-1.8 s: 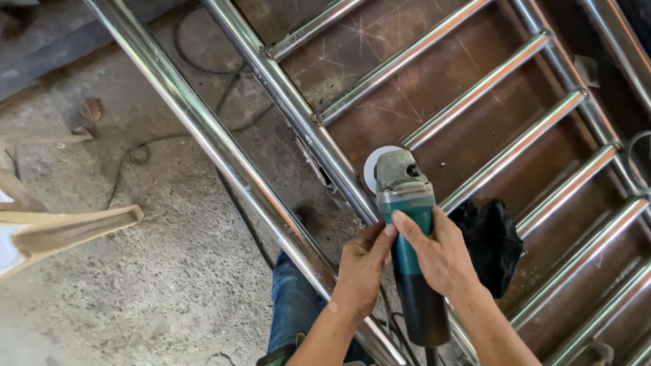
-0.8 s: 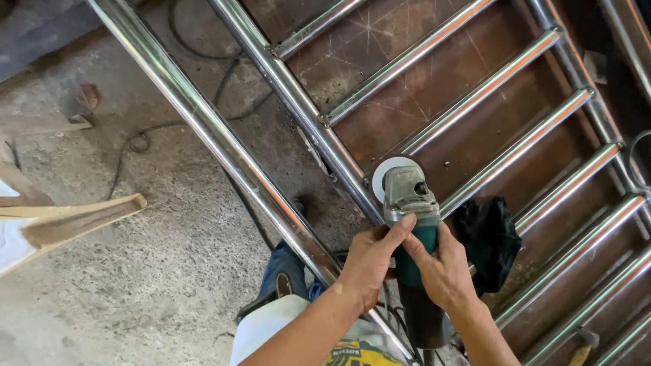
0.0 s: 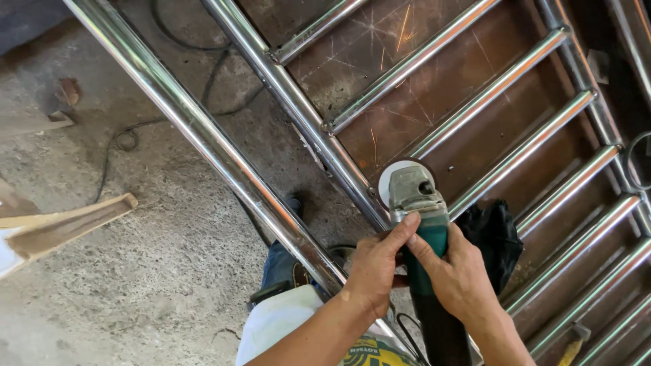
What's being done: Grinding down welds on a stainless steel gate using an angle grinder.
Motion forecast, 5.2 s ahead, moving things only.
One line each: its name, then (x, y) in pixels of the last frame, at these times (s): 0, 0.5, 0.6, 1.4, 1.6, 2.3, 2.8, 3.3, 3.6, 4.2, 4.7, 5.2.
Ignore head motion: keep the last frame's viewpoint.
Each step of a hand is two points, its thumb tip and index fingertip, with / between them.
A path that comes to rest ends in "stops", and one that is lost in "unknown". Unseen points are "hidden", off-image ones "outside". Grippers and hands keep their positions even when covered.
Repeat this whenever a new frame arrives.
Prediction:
teal angle grinder: (425, 242) (428, 230) (428, 230) (444, 231) (445, 229) (441, 227) (442, 226) (443, 228) (446, 230) (459, 245) (433, 275) (435, 278)
left hand: (408, 219)/(425, 240) (402, 210)/(423, 231) (401, 209)/(423, 229) (442, 233)/(440, 232) (459, 223)/(440, 226) (453, 215)/(436, 223) (453, 215)/(441, 227) (452, 219)/(438, 225) (455, 221)/(436, 219) (458, 246)/(453, 244) (424, 256)/(431, 275) (418, 255)/(422, 285)
right hand: (412, 242)/(429, 245) (414, 232)/(438, 238) (414, 230)/(441, 240) (428, 239)/(439, 211) (428, 232)/(438, 208) (418, 223)/(433, 209) (422, 225)/(438, 212) (425, 229)/(437, 208) (428, 233)/(437, 207) (445, 246)/(445, 229) (440, 271)/(436, 273) (438, 268)/(429, 274)

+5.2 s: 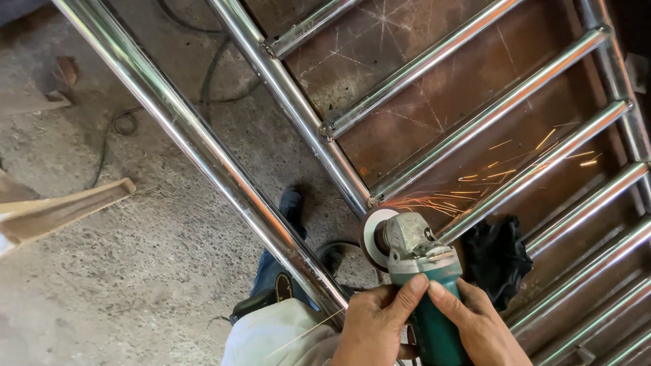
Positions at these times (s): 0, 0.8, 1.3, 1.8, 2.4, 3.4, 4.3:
teal angle grinder: (432, 297) (429, 304) (429, 304) (435, 312) (431, 303) (453, 258) (445, 249)
left hand: (417, 278)/(419, 305) (416, 293)/(415, 309) (413, 285)/(413, 314) (428, 299)/(415, 328) (422, 289)/(414, 321) (437, 249)/(445, 257) (428, 246)/(438, 243)
right hand: (437, 284)/(426, 286) (435, 287)/(426, 289) (438, 290)/(442, 290) (448, 302)/(436, 298) (442, 288)/(431, 288) (434, 257)/(445, 239) (425, 246)/(442, 228)

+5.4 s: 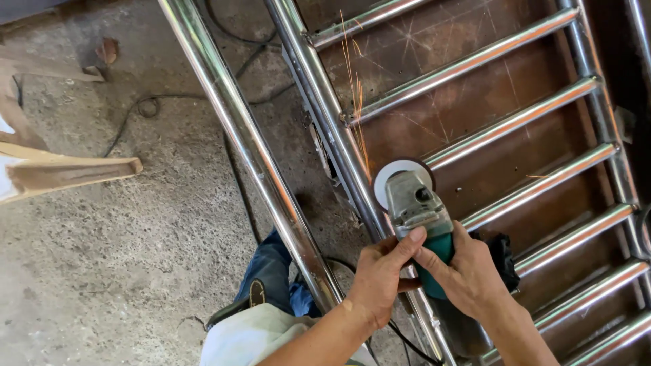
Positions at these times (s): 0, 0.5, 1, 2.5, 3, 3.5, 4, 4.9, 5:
teal angle grinder: (434, 250) (438, 243) (431, 232) (430, 225) (437, 220) (436, 229) (443, 233) (440, 223) (439, 221)
left hand: (416, 231)/(427, 248) (417, 218)/(433, 237) (410, 209)/(427, 229) (431, 218)/(428, 216) (438, 221)/(433, 222) (436, 224)/(432, 224) (443, 223)/(439, 241) (443, 221)/(437, 218) (441, 221)/(436, 217)
right hand: (416, 248)/(435, 237) (422, 239)/(441, 231) (417, 231)/(434, 232) (416, 226)/(427, 197) (426, 230)/(438, 202) (421, 232)/(436, 211) (431, 238)/(441, 226) (428, 231)/(440, 193) (426, 229)/(437, 195)

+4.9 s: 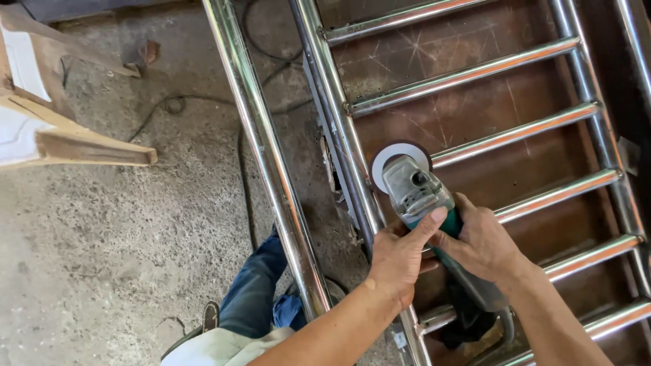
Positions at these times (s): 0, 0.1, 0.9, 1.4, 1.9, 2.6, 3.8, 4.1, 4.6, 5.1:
teal angle grinder: (439, 226) (439, 223) (434, 222) (446, 233) (439, 238) (471, 280) (459, 283) (461, 281) (461, 287) (462, 286)
left hand: (441, 214)/(437, 221) (440, 214)/(436, 220) (441, 203)/(429, 216) (445, 214)/(442, 233) (443, 217)/(438, 240) (470, 254)/(470, 276) (451, 251)/(460, 284) (451, 252)/(463, 287) (450, 262)/(464, 290) (451, 260)/(464, 288)
right hand: (427, 233)/(442, 202) (426, 231)/(439, 203) (413, 223)/(441, 215) (433, 234)/(448, 218) (428, 233)/(441, 232) (459, 280)/(475, 281) (445, 279)/(466, 292) (449, 283)/(472, 297) (447, 290)/(470, 303) (448, 287)/(469, 296)

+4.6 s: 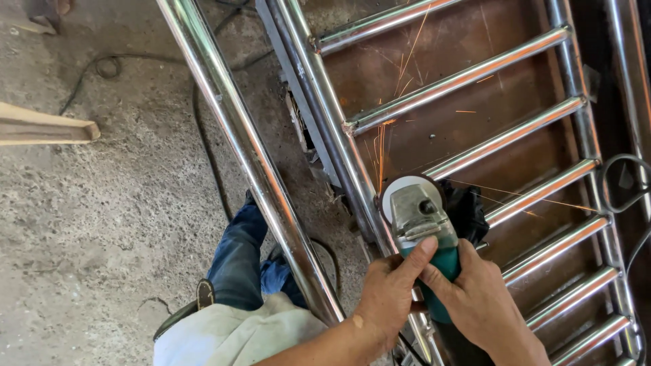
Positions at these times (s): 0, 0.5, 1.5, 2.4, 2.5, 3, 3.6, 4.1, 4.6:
teal angle grinder: (436, 264) (438, 263) (440, 263) (444, 269) (439, 269) (436, 268) (439, 268) (434, 271) (438, 295)
left hand: (426, 244)/(440, 267) (427, 242)/(440, 266) (431, 244)/(439, 273) (441, 246)/(444, 276) (440, 248)/(443, 274) (439, 250)/(439, 270) (438, 249)/(439, 273) (437, 258)/(436, 274) (447, 280)/(442, 290)
right hand: (422, 268)/(445, 277) (424, 264)/(444, 270) (424, 268)/(443, 273) (431, 270)/(450, 265) (429, 271)/(448, 266) (423, 267)/(439, 263) (431, 274)/(449, 272) (423, 271)/(438, 261) (429, 290)/(435, 282)

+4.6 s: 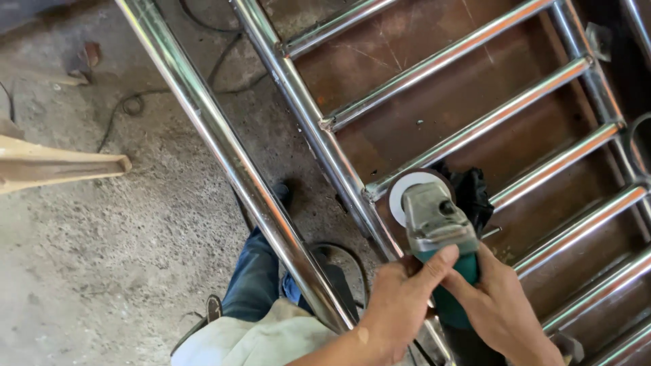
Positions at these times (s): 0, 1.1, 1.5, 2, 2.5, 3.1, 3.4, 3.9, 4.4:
teal angle grinder: (451, 270) (386, 330) (382, 326) (387, 326) (392, 326) (391, 324) (391, 320) (389, 325) (389, 333)
left hand: (450, 253)/(453, 265) (404, 282)/(391, 329) (401, 277)/(385, 329) (402, 275)/(391, 331) (402, 271)/(396, 329) (399, 273)/(393, 328) (399, 269)/(395, 325) (396, 277)/(389, 331) (393, 284)/(394, 331)
right hand: (443, 267)/(452, 259) (401, 309)/(374, 337) (398, 304)/(370, 330) (403, 300)/(377, 327) (407, 296)/(384, 324) (405, 294)/(380, 320) (405, 290)/(380, 317) (404, 297)/(379, 324) (400, 305)/(375, 328)

